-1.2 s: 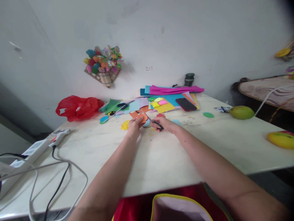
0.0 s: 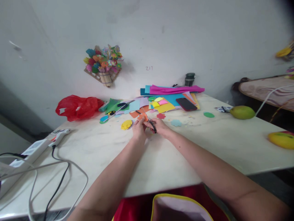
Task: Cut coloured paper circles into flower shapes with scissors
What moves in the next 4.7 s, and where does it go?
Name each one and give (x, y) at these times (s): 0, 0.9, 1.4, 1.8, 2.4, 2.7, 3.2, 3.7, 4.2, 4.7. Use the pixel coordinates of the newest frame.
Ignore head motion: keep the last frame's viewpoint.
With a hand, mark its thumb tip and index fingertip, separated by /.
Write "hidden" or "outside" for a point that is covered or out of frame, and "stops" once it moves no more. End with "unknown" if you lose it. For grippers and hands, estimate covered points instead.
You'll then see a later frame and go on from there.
black-handled scissors: (151, 122) (160, 114) (157, 114) (157, 114) (155, 119) (155, 120) (156, 122) stops
orange paper flower: (144, 117) (148, 121) (150, 123) (148, 120) (144, 118) stops
left hand: (144, 117)/(142, 120) (150, 120)/(149, 120) (152, 122)/(151, 122) (150, 120)/(149, 120) (146, 118)/(144, 119) stops
right hand: (143, 125)/(148, 125) (153, 116)/(157, 113) (153, 120)/(154, 115) (151, 119)/(154, 115) (149, 122)/(153, 124) (150, 121)/(154, 125) (150, 125)/(154, 127) stops

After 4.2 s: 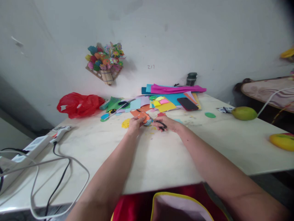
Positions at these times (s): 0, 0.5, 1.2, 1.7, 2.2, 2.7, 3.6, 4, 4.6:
black-handled scissors: (158, 122) (158, 122) (159, 123) (159, 122) (158, 122) (155, 120) (151, 121) stops
right hand: (151, 125)/(155, 126) (151, 126)/(155, 126) (151, 127)/(155, 127) (152, 126)/(154, 126) (151, 125)/(152, 126) (150, 123)/(150, 123) (145, 120)/(149, 124) (144, 119)/(147, 124) (143, 122)/(147, 124)

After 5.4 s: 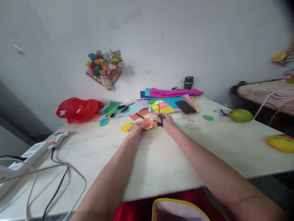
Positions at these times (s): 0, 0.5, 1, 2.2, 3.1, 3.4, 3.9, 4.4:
black-handled scissors: (160, 115) (157, 118) (157, 118) (154, 125) stops
orange paper flower: (148, 125) (150, 126) (145, 122) (142, 121) stops
left hand: (149, 124)/(148, 124) (151, 126)/(150, 127) (147, 121)/(146, 122) (144, 119)/(141, 120) stops
right hand: (153, 118)/(156, 116) (153, 124)/(153, 118) (151, 122)/(154, 119) (148, 126)/(153, 129) stops

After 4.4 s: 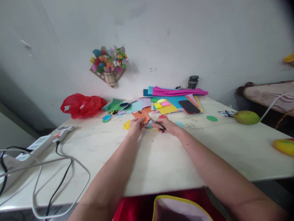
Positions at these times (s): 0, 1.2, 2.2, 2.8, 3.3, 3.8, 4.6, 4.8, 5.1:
right hand: (151, 125)/(156, 127) (152, 127)/(154, 128) (151, 126)/(153, 126) (153, 126)/(154, 126) (154, 123)/(153, 124) (149, 124)/(151, 124) (146, 123)/(148, 123) stops

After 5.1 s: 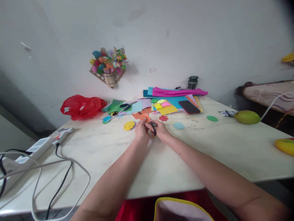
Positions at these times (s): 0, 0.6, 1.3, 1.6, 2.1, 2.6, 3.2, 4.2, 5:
black-handled scissors: (153, 125) (161, 118) (165, 128) (166, 131) (166, 131) (166, 131) (166, 131) (166, 131) (164, 123)
orange paper flower: (146, 118) (146, 119) (149, 122) (150, 123) (150, 124) (151, 125) (152, 121) (172, 122) hidden
light blue paper flower: hidden hidden hidden hidden hidden hidden hidden (151, 120) (146, 115)
left hand: (146, 118)/(145, 121) (147, 117)/(144, 118) (152, 120)/(150, 122) (152, 121)/(150, 123) (151, 122)/(151, 124) (152, 122)/(152, 126) (155, 124)/(153, 125) (151, 120)/(150, 124) (148, 118)/(148, 121)
right hand: (145, 125)/(148, 125) (155, 120)/(159, 119) (163, 131)/(164, 127) (162, 125)/(160, 124) (154, 124)/(154, 125) (156, 125)/(152, 118) (155, 122)/(154, 121) (173, 120)/(170, 118) (163, 126)/(163, 123)

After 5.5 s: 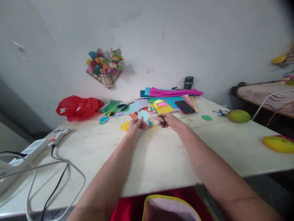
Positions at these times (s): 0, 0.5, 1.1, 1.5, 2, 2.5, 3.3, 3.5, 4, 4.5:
black-handled scissors: (160, 116) (159, 115) (155, 117) (155, 118) (154, 117) (155, 118) (153, 123) (153, 123) (152, 123) (150, 123)
light blue paper flower: (143, 115) (151, 123) (147, 122) (147, 124) (146, 123) (142, 119) stops
left hand: (144, 117)/(144, 122) (151, 124)/(147, 129) (149, 123)/(148, 123) (146, 119)/(146, 122) (146, 118)/(148, 120) (145, 119)/(145, 119) (144, 119)/(144, 118) stops
right hand: (155, 118)/(157, 119) (155, 122)/(155, 115) (152, 122)/(152, 116) (150, 123)/(151, 117) (149, 122)/(151, 116) (150, 119)/(152, 121) (149, 125)/(152, 128) (148, 125)/(152, 128) (148, 126)/(150, 128) (147, 125)/(148, 128)

